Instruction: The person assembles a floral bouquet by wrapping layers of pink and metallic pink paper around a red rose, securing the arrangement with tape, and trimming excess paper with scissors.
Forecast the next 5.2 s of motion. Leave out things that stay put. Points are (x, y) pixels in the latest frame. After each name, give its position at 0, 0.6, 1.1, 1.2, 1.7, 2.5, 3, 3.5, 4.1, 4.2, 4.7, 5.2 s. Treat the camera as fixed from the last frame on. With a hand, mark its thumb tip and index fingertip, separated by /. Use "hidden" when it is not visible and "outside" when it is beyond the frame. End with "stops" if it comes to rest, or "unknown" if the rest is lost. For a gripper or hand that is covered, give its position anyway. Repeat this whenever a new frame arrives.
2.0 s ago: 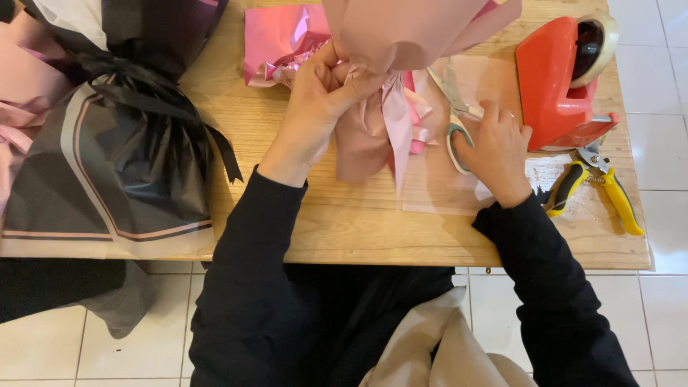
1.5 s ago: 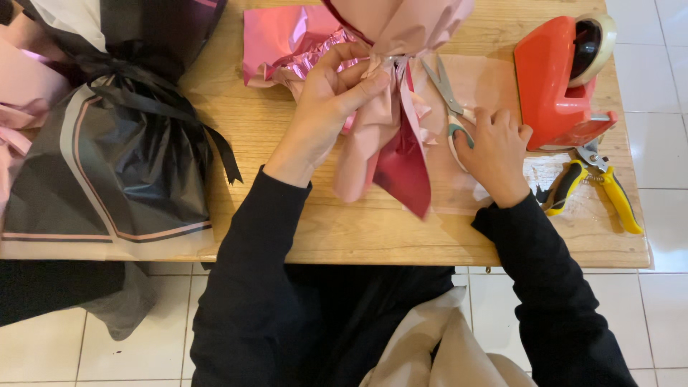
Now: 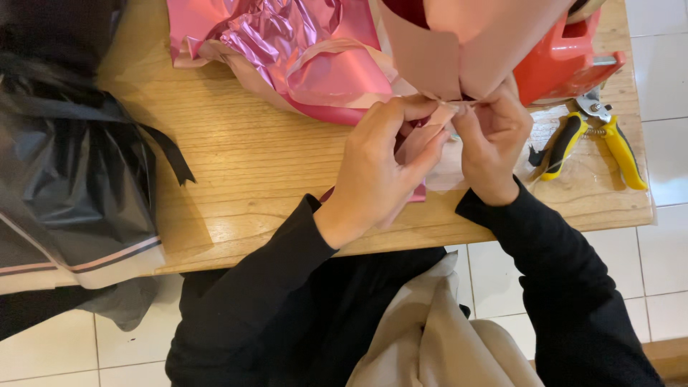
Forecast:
red rose bouquet in pink paper: (462, 48) (471, 45) (507, 61) (502, 57) (499, 50) (575, 65) (565, 62) (526, 30) (326, 1) outside (315, 3) outside
pointed metallic pink paper piece: (414, 172) (323, 153) (350, 122) (351, 123) (342, 132) (362, 110) stops
gathered peach and metallic pink paper piece: (435, 113) (422, 98) (427, 91) (427, 90) (425, 83) (458, 138) (451, 127) (417, 87) (302, 103) (312, 108) (327, 143) (331, 148)
short strip of clear tape: hidden hidden hidden hidden (436, 101) hidden hidden (444, 102) (511, 107) (513, 98) (564, 111) hidden
left hand: (440, 133)/(431, 112) (420, 112)/(406, 99) (412, 107)/(413, 109) (414, 106)/(419, 105) (414, 97)/(412, 103) (438, 141)/(450, 135) (446, 135)/(453, 119) (425, 98)/(408, 81) (299, 32)/(301, 45) (304, 34)/(305, 50) (309, 95)/(330, 90) (318, 114)/(333, 110)
right hand: (455, 99)/(461, 101) (460, 98)/(444, 95) (435, 111)/(450, 116) (437, 108)/(453, 113) (447, 116)/(451, 120) (483, 114)/(450, 108) (479, 118)/(455, 117) (458, 112)/(445, 114) (492, 106)/(483, 116) (501, 93)/(491, 102) (561, 116)/(564, 122) (457, 134)/(455, 116)

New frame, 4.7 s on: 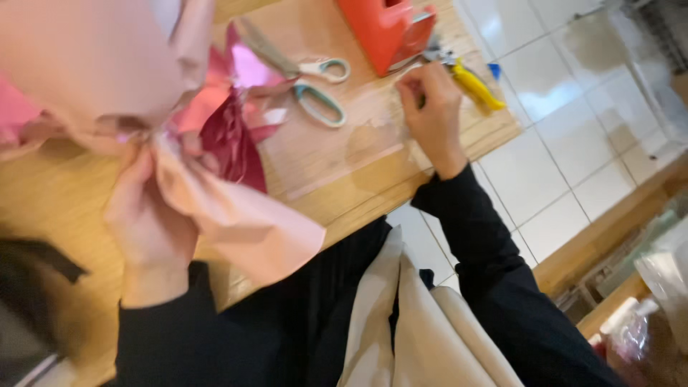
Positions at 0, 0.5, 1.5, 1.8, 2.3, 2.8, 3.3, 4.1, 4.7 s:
red rose bouquet in pink paper: (107, 59) (113, 52) (274, 21) (249, 23) (261, 55) (206, 104) outside outside outside
gathered peach and metallic pink paper piece: (199, 183) (213, 186) (138, 156) (86, 181) outside stops
left hand: (150, 146)/(171, 133) (180, 159)/(196, 149) (156, 160)/(132, 157) (64, 168)/(39, 168) (220, 176)/(199, 153) (265, 193)/(263, 187) (135, 65)/(144, 67) outside (166, 71)/(163, 57)
right hand: (406, 78)/(410, 82) (310, 128)/(301, 114) (243, 108)/(234, 83) (254, 111)/(224, 85) (264, 156)/(245, 166) (288, 192)/(298, 198) (257, 84)/(234, 78) (306, 95)/(309, 83) (323, 96)/(331, 66)

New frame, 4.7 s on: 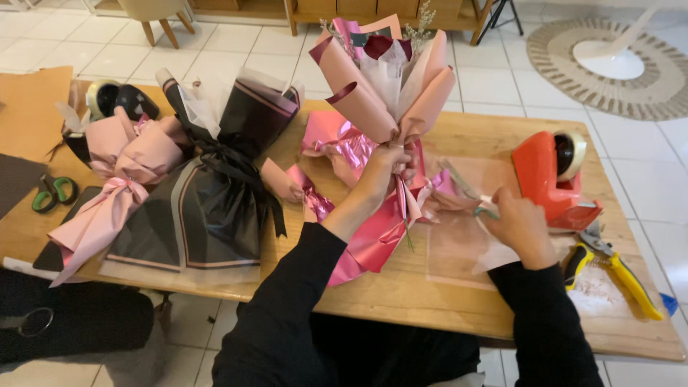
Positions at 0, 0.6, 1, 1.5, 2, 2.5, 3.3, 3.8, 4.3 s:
red rose bouquet in pink paper: (385, 91) (370, 146) (375, 156) (396, 171) (394, 169) (382, 166) stops
white and teal scissors: (476, 199) (550, 236) (395, 252) (404, 259) (401, 255) (406, 264) (406, 271) (413, 268) (402, 272)
left hand: (410, 158)/(412, 152) (377, 204)/(382, 192) (373, 200)/(385, 198) (381, 210)/(401, 222) (383, 209)/(386, 230) (378, 204)/(391, 222) (381, 212)/(390, 232) (381, 211)/(384, 233) (382, 210)/(385, 231)
right hand: (482, 220)/(498, 204) (595, 283)/(601, 255) (416, 310)/(397, 297) (419, 307)/(395, 302) (417, 299)/(395, 300) (420, 308)/(396, 306) (421, 308)/(392, 304) (422, 298)/(407, 307) (398, 297)/(394, 304)

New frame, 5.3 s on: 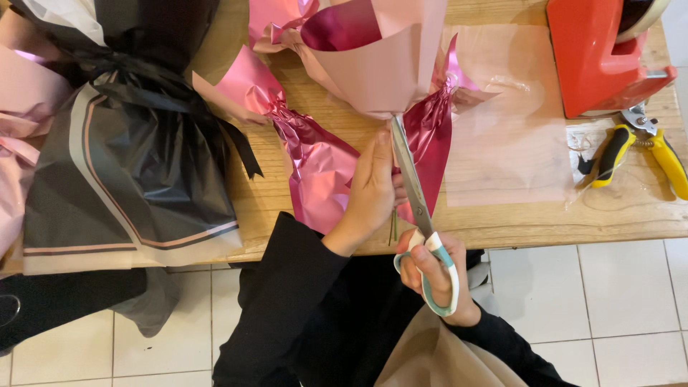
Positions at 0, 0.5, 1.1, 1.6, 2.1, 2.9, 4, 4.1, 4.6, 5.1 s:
red rose bouquet in pink paper: (376, 62) (418, 65) (393, 58) (429, 57) (466, 65) (419, 63) (510, 72) (528, 85) (564, 123) (575, 137)
white and teal scissors: (426, 228) (430, 233) (534, 157) (512, 140) (535, 162) stops
left hand: (390, 134)/(407, 156) (404, 141)/(419, 162) (387, 127)/(411, 148) (408, 142)/(418, 149) (423, 153)/(428, 165) (405, 147)/(409, 163) (424, 154)/(423, 130) (424, 158)/(426, 132) (427, 163)/(443, 144) (447, 179)/(462, 162)
right hand: (415, 245)/(400, 258) (407, 250)/(408, 238) (510, 169)/(541, 163) (504, 153)/(510, 145) (439, 144)/(443, 136) (583, 123)/(591, 117) (474, 173)/(485, 179) (442, 171)/(452, 167) (449, 174)/(447, 175) (462, 196)/(458, 205)

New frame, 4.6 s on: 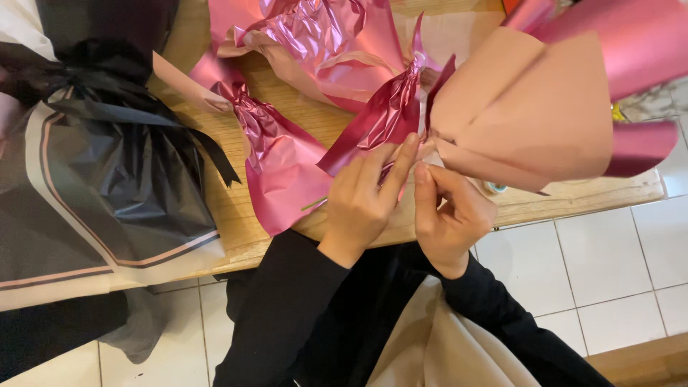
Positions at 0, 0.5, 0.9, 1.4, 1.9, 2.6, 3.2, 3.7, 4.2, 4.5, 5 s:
red rose bouquet in pink paper: (527, 108) (537, 120) (532, 123) (544, 173) (461, 71) (488, 98) (504, 147) (455, 88) (512, 141) (381, 47) (383, 57)
long strip of clear tape: hidden (439, 176) (468, 150) (472, 148) (437, 156) (377, 171) (460, 84) (417, 197) (475, 31) (460, 68) (591, 208)
left hand: (402, 157)/(415, 137) (422, 170)/(435, 153) (433, 182)/(447, 163) (437, 206)/(453, 189) (367, 144)/(363, 122) (373, 135)/(376, 120) (409, 161)/(407, 165) (354, 127)/(359, 117) (385, 161)/(392, 160) (333, 131)/(326, 124) (326, 112)/(319, 105)
right hand: (424, 166)/(423, 167) (438, 186)/(435, 196) (490, 117)/(506, 147) (484, 114)/(491, 122) (438, 133)/(435, 140) (361, 206)/(361, 212) (487, 36)/(488, 45) (445, 254)/(453, 256) outside (477, 61)/(476, 65) (587, 202)/(602, 221)

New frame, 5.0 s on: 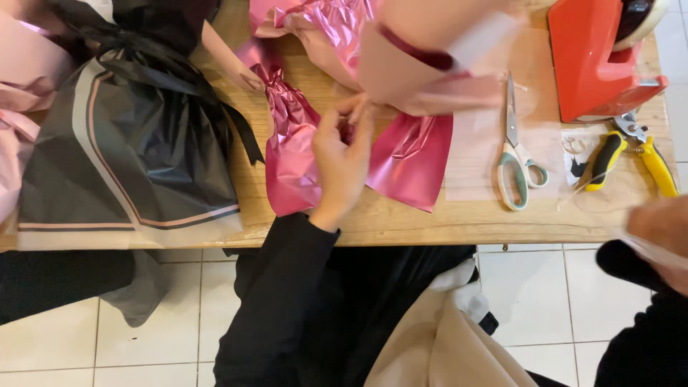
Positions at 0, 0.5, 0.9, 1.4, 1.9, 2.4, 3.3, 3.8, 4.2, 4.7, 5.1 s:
red rose bouquet in pink paper: (435, 59) (381, 50) (407, 56) (421, 69) (418, 70) (422, 76) (437, 79) (432, 74) (416, 62) (417, 63) (440, 80)
long strip of clear tape: (634, 239) (605, 200) (593, 184) (576, 177) (578, 191) stops
left hand: (370, 107)/(362, 99) (363, 106)/(356, 101) (377, 115)/(367, 110) (387, 120)/(375, 116) (388, 121)/(376, 116) (390, 122)/(379, 117) (395, 126)/(383, 118) (394, 125)/(383, 115) (408, 131)/(390, 117) (397, 129)/(396, 125) (397, 134)/(400, 141)
right hand: (633, 231)/(643, 254) outside (629, 149)/(626, 157) (595, 148)/(584, 142) (576, 167)/(608, 150) (600, 142)/(616, 151) (611, 148)/(615, 143) (594, 133)/(584, 128) (425, 148)/(420, 129) (429, 119)/(443, 125) (406, 140)/(406, 130)

